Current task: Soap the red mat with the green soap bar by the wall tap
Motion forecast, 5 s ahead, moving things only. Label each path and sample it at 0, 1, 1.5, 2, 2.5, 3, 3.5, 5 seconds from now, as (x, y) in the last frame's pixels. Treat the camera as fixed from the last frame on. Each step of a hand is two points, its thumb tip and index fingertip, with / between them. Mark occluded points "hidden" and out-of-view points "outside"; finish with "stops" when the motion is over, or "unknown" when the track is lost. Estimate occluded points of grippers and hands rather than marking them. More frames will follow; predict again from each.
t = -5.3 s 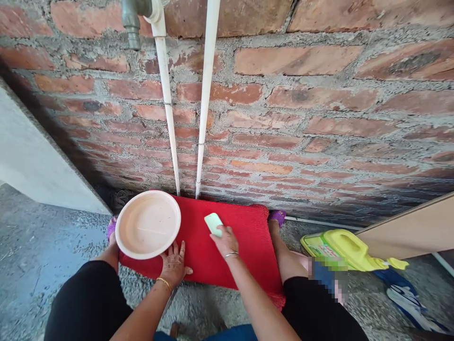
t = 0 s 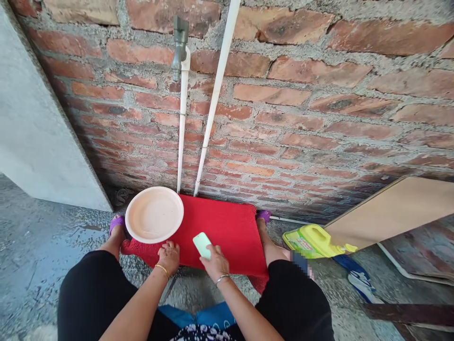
green soap bar: hidden (233, 258) (219, 263) (181, 253) (182, 255) (212, 252) (208, 244) (236, 235)
left hand: (178, 260)/(177, 247) (179, 258)/(177, 246) (172, 250)/(175, 247) (163, 248)/(166, 247) (164, 249)/(166, 247) (166, 248)/(169, 248) (168, 248)/(171, 248) (178, 257)/(169, 246)

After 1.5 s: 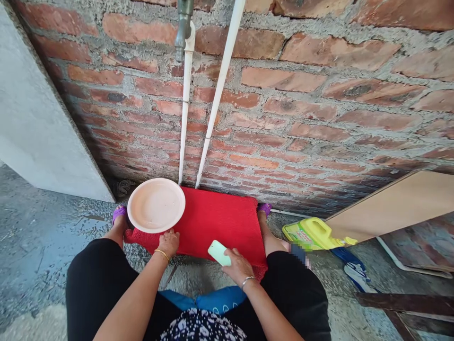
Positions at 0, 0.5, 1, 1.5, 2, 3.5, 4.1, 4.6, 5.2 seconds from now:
green soap bar: (219, 253) (182, 243) (184, 245) (213, 242) (209, 235) (237, 226) (244, 232) (240, 236) (233, 241)
left hand: (173, 240)/(176, 237) (165, 238)/(168, 237) (165, 239)/(168, 238) (168, 238)/(170, 238) (170, 238)/(172, 238) (179, 246)/(170, 236) stops
right hand: (225, 268)/(221, 256) (192, 257)/(187, 246) (194, 258)/(189, 248) (218, 256)/(216, 245) (212, 248)/(211, 238) (230, 230)/(234, 229) (237, 239)/(240, 236) (236, 246)/(239, 241) (231, 252)/(235, 244)

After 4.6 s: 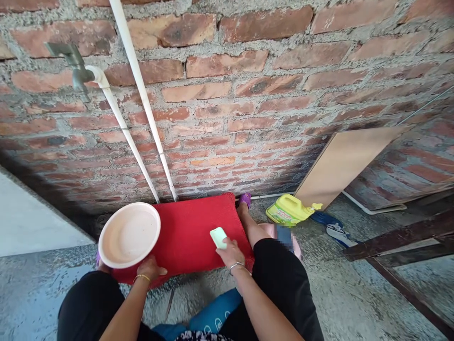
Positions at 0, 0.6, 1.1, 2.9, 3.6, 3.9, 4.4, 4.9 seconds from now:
green soap bar: (219, 238) (215, 245) (209, 248) (192, 229) (190, 221) (192, 223) (194, 226) (219, 224)
right hand: (217, 250)/(220, 243) (214, 257)/(218, 247) (209, 262)/(211, 250) (189, 239)/(193, 231) (186, 230)/(190, 223) unknown

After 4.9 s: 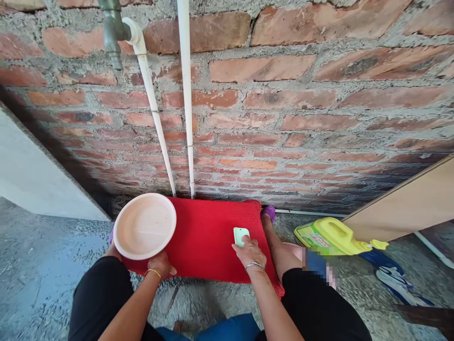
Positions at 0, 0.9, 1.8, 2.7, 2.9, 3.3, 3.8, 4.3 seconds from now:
green soap bar: (241, 237) (235, 237) (214, 243) (210, 247) (206, 250) (247, 250) (223, 251) (206, 238)
right hand: (229, 243)/(235, 238) (230, 247)/(236, 241) (212, 255)/(216, 247) (214, 257)/(219, 249) (214, 257)/(218, 252) (241, 259)/(245, 253) (225, 264)/(228, 255) (203, 251)/(207, 242)

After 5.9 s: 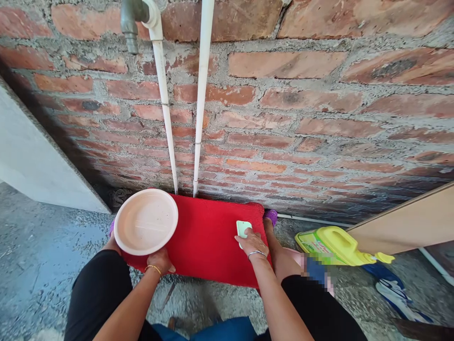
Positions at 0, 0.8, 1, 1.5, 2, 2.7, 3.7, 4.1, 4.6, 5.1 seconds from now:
green soap bar: (244, 229) (232, 225) (236, 234) (219, 243) (219, 243) (220, 265) (208, 222) (205, 208) (191, 204) (222, 215)
right hand: (236, 235)/(242, 232) (228, 235)/(232, 226) (230, 246)/(236, 238) (216, 258)/(219, 245) (221, 259)/(220, 244) (232, 279)/(222, 263) (237, 289)/(225, 279) (232, 295)/(221, 282) (227, 298)/(217, 284) (226, 300)/(215, 289)

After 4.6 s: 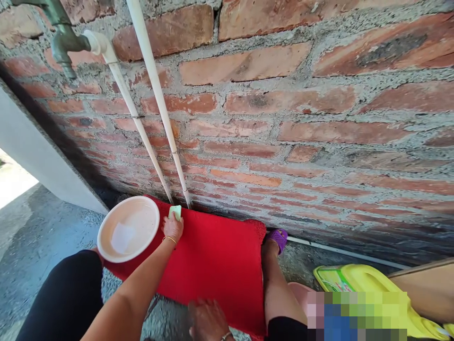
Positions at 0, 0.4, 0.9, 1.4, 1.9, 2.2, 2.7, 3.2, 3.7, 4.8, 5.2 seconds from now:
green soap bar: (175, 213) (206, 229) (218, 248) (197, 223) (195, 284) (181, 300) (182, 226) (213, 231) (202, 225) (195, 214) (263, 240)
left hand: (181, 216)/(173, 212) (209, 240)/(203, 228) (215, 256)/(211, 240) (201, 233)/(193, 222) (189, 291)/(192, 275) (177, 303)/(182, 287) (171, 254)/(172, 238) stops
right hand: (192, 328)/(187, 309) (192, 330)/(184, 314) outside/(181, 324) unknown

